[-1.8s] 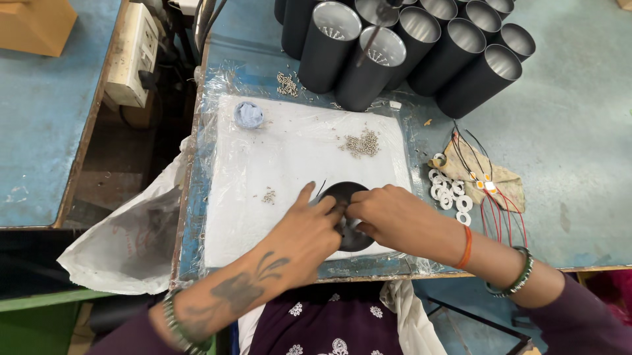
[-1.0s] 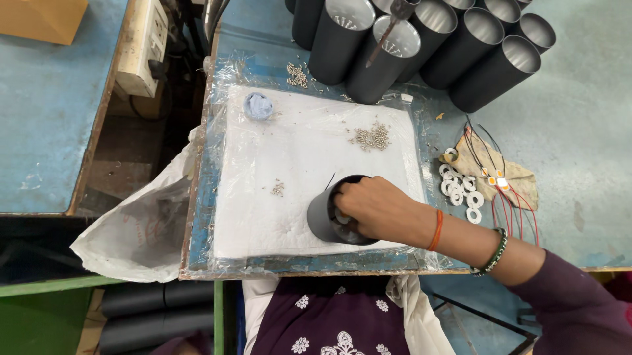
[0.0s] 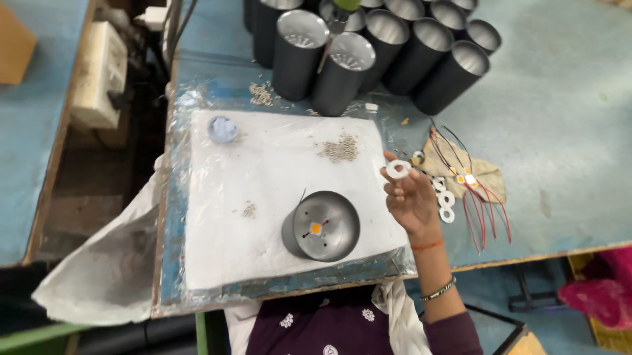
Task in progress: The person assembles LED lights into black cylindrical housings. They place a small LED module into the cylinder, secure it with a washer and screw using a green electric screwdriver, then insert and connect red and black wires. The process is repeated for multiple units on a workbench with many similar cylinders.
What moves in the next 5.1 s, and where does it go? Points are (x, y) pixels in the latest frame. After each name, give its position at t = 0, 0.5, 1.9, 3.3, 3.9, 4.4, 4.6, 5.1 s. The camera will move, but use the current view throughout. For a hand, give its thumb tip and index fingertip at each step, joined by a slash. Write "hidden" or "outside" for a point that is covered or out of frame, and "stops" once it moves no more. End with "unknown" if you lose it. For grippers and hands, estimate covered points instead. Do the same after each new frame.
white plastic ring washer: (398, 170) (391, 176) (392, 170) (373, 177) (353, 196) (325, 229) (317, 237) (315, 235)
left hand: (295, 266)/(269, 214) (394, 240)/(384, 182) (380, 184)/(392, 166) (360, 183)/(335, 144) (340, 198)/(312, 152) (255, 230)/(226, 204) (249, 248)/(228, 224) (258, 252)/(235, 225)
right hand: (415, 181)/(389, 163) (406, 186)/(385, 165) (416, 171)/(386, 168) (376, 195)/(394, 164) (362, 209)/(356, 182) (337, 240)/(323, 219) (338, 240)/(326, 231) (333, 237)/(328, 235)

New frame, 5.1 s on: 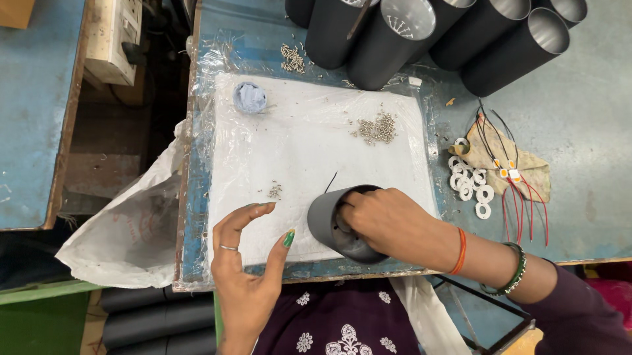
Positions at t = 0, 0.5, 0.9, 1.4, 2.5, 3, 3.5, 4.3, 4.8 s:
black cylindrical housing: (338, 224) (338, 224) (338, 224) (350, 222) (349, 222) (351, 221) (351, 223) (360, 217) (346, 223)
left hand: (288, 240)/(264, 209) (293, 241)/(277, 214) (312, 247)/(308, 224) (340, 278)/(327, 253) (332, 266)/(327, 254) (307, 269)/(301, 252) (303, 265)/(296, 257) (321, 249)/(317, 240) (305, 258)/(304, 246)
right hand: (364, 226)/(357, 222) (360, 224)/(356, 220) (366, 228)/(358, 216) (368, 289)/(368, 234) (362, 290)/(377, 237) (363, 289)/(380, 241) (366, 291)/(377, 242) (289, 60)/(268, 41) (351, 113)/(336, 100)

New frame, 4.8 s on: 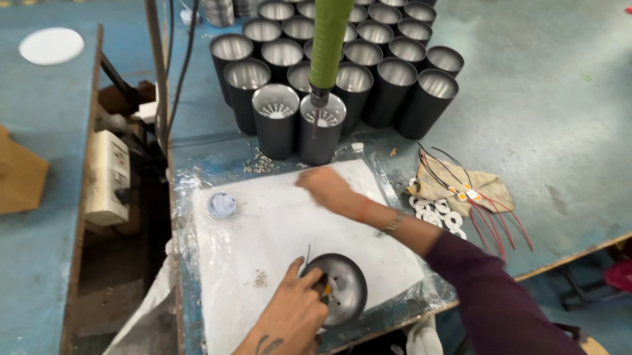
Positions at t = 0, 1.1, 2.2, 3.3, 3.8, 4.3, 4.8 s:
black cylindrical housing: (335, 290) (326, 288) (326, 276) (330, 272) (337, 276) (344, 278) (348, 277)
green electric screwdriver: (329, 44) (329, 44) (329, 44) (329, 44) (336, 95) (445, 172) (445, 193)
pinch of small screws: (300, 183) (365, 216) hidden (361, 217) stops
left hand: (302, 338)/(299, 326) (298, 340)/(282, 333) (303, 329)/(290, 313) (307, 325)/(294, 313) (312, 326)/(308, 308) (312, 328)/(307, 325) (319, 332)/(311, 324)
right hand: (310, 190)/(294, 183) (368, 213)/(366, 211) (291, 141)/(290, 124) (309, 131)/(293, 120) (363, 46)/(326, 53) (526, 135)/(442, 135) (543, 197)/(441, 200)

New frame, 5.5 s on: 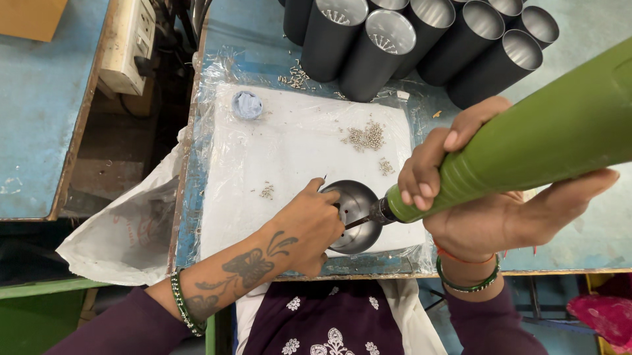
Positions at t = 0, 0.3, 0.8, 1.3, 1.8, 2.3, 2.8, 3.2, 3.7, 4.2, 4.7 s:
green electric screwdriver: (523, 143) (516, 143) (506, 142) (501, 178) (502, 181) (550, 134) (586, 136) (555, 137) (494, 181) (478, 182) (556, 136)
small silver screw: hidden hidden hidden hidden hidden hidden hidden hidden (271, 174) (326, 225) (331, 243)
left hand: (309, 257)/(309, 242) (308, 256)/(309, 244) (310, 258)/(308, 245) (310, 260)/(312, 247) (309, 258)/(311, 247) (304, 252)/(306, 240) (261, 174)/(270, 161) (257, 178)/(261, 175) (268, 175)/(267, 172) (316, 229)/(316, 219) (327, 241)/(311, 223)
right hand: outside/(462, 163) (618, 189)/(450, 166) (585, 193)/(433, 165) (545, 237)/(422, 184) (514, 238)/(405, 184) (610, 201)/(456, 168) outside/(562, 150) outside/(530, 147) (577, 133)/(519, 143) (585, 123)/(535, 135) outside/(543, 141)

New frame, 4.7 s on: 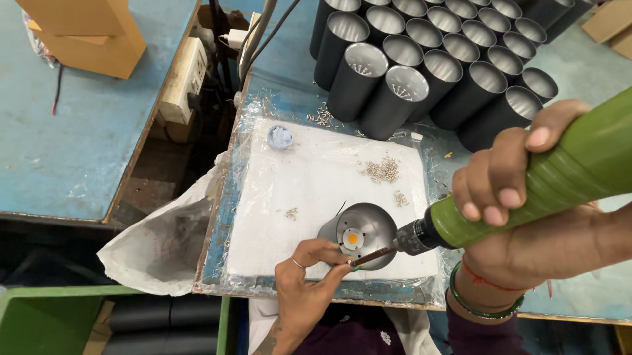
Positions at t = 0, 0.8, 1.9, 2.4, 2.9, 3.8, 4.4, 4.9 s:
green electric screwdriver: (548, 173) (549, 169) (509, 154) (485, 165) (488, 200) (524, 206) (508, 211) (510, 226)
left hand: (347, 262)/(334, 243) (364, 262)/(350, 239) (375, 279)/(346, 216) (372, 282)/(347, 219) (372, 280)/(347, 218) (373, 272)/(341, 209) (374, 275)/(345, 209) (377, 276)/(347, 210)
right hand: outside/(535, 174) outside/(518, 174) (519, 204)/(432, 168) (479, 220)/(413, 172) (487, 243)/(406, 192) (555, 265)/(452, 209) (556, 256)/(451, 208) (563, 279)/(464, 220)

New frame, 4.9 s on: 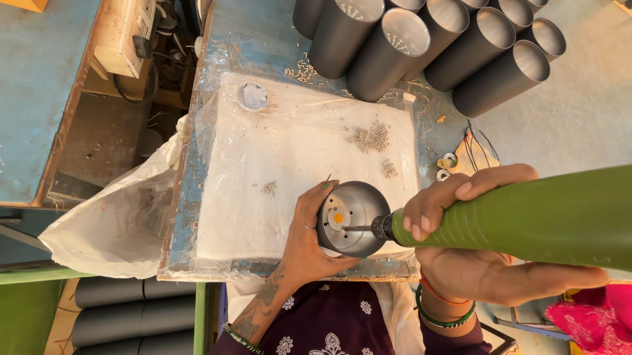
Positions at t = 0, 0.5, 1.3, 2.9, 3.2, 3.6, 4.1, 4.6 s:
black cylindrical housing: (354, 219) (355, 221) (284, 195) (174, 285) (172, 284) hidden hidden hidden
white plastic ring washer: (339, 218) (339, 218) (277, 216) hidden hidden hidden hidden hidden
green electric screwdriver: (528, 217) (511, 218) hidden hidden hidden outside outside outside
left hand: (363, 254)/(332, 185) (364, 254)/(333, 186) (314, 240)/(250, 185) (157, 260)/(148, 298) (148, 270)/(129, 309) unknown
right hand: (599, 291)/(468, 204) (594, 304)/(459, 196) unknown

